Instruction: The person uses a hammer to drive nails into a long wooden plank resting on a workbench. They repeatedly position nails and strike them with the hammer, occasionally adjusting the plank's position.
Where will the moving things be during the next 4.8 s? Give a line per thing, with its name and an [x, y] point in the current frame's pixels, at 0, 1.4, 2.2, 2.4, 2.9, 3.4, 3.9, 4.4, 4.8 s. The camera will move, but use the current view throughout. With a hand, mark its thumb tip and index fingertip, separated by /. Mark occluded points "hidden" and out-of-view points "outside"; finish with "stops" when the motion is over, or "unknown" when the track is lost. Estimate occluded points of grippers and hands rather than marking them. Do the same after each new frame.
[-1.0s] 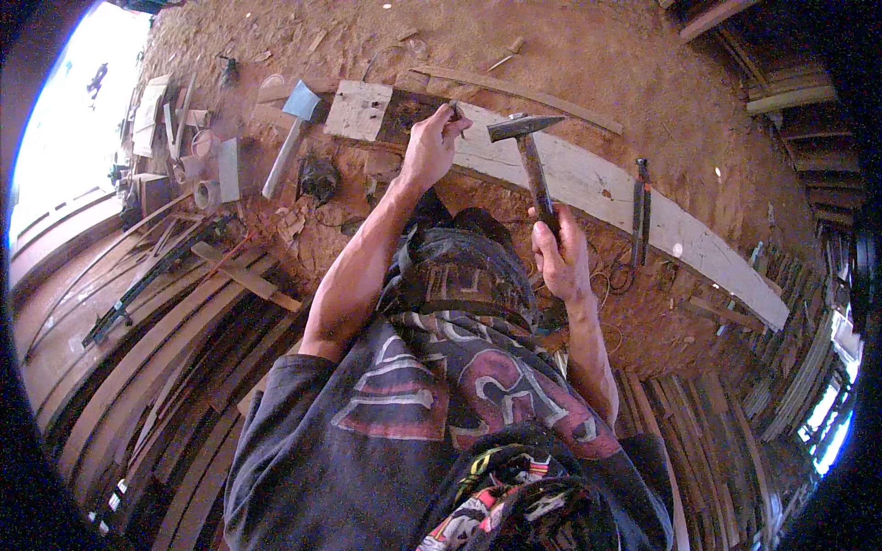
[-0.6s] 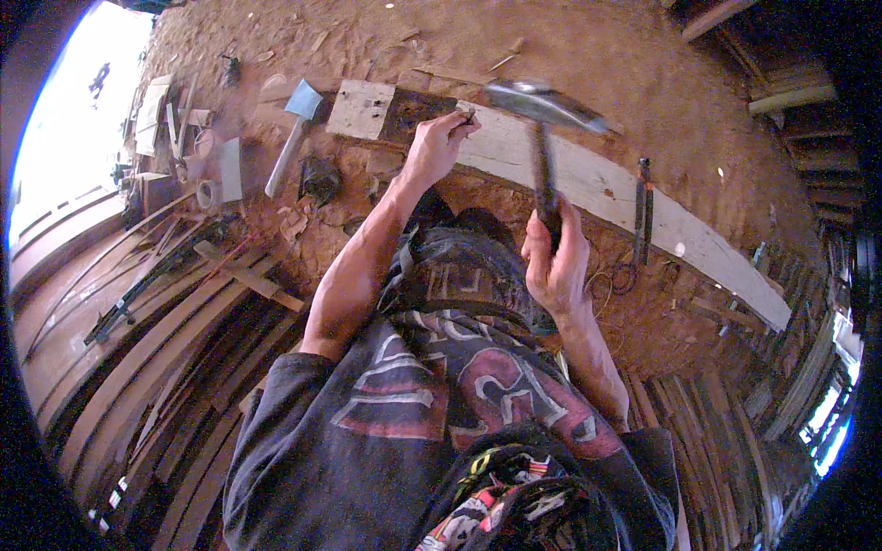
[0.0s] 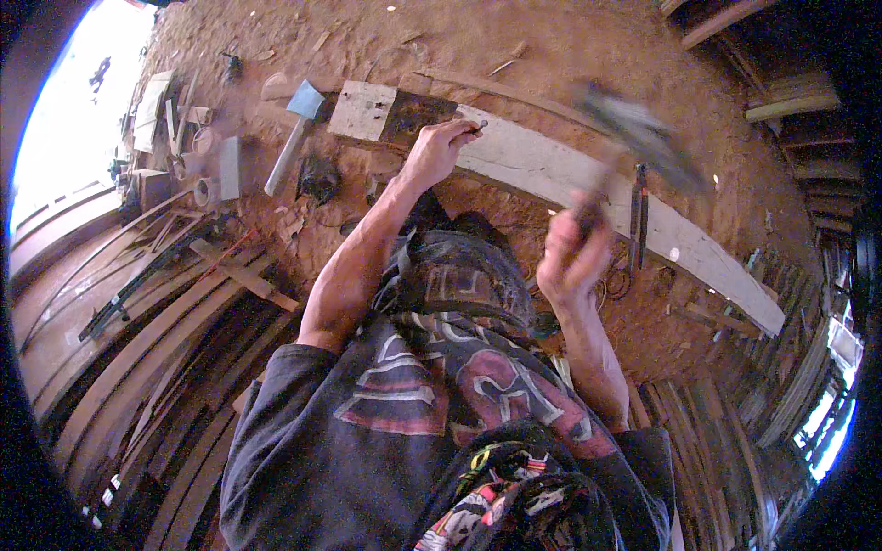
metal hammer with dark wooden handle: [606, 176] [556, 204] [556, 199] [557, 196] [576, 171] [547, 171] [624, 190] [598, 208] [591, 221]
long dark nail: [477, 128] [460, 132] [468, 127] [471, 125] [492, 129] [495, 135] [493, 134] hidden hidden
left hand: [471, 136]/[474, 126] [459, 135]/[464, 128] [469, 125]/[473, 121] [472, 125]/[477, 122] [491, 137]/[492, 133] [490, 142]/[493, 136] [493, 143]/[492, 139] [525, 129]/[510, 144] [529, 138]/[518, 153]
right hand: [557, 218]/[562, 194] [547, 245]/[552, 238] [545, 241]/[557, 233] [549, 237]/[555, 230] [550, 217]/[559, 203] [546, 214]/[554, 206] [558, 212]/[566, 202] [576, 241]/[573, 241] [574, 246]/[568, 248]

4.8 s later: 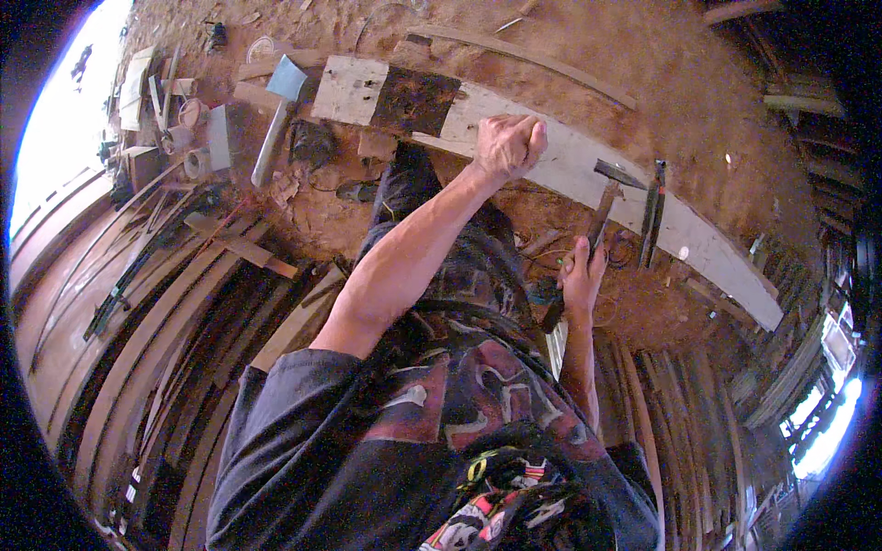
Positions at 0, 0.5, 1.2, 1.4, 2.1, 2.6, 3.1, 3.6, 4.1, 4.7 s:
metal hammer with dark wooden handle: [602, 214] [597, 205] [583, 182] [554, 177] [639, 178] [645, 182] [636, 180] [588, 179] [589, 193] [589, 193]
long dark nail: hidden hidden [517, 127] [511, 130] hidden hidden hidden hidden hidden [477, 169]
left hand: [543, 125]/[529, 139] [559, 150]/[543, 152] [521, 121]/[515, 125] [519, 128]/[517, 127] [547, 142]/[538, 150] [559, 149]/[544, 153] [581, 201]/[565, 184] [473, 137]/[477, 125] [469, 139]/[474, 129] [503, 170]/[493, 166]
right hand: [582, 239]/[575, 239] [580, 229]/[568, 228] [562, 229]/[569, 223] [551, 227]/[557, 227] [620, 181]/[638, 180] [621, 185]/[640, 184] [611, 178]/[626, 177] [588, 210]/[602, 190] [634, 212]/[654, 201] [649, 234]/[645, 220]

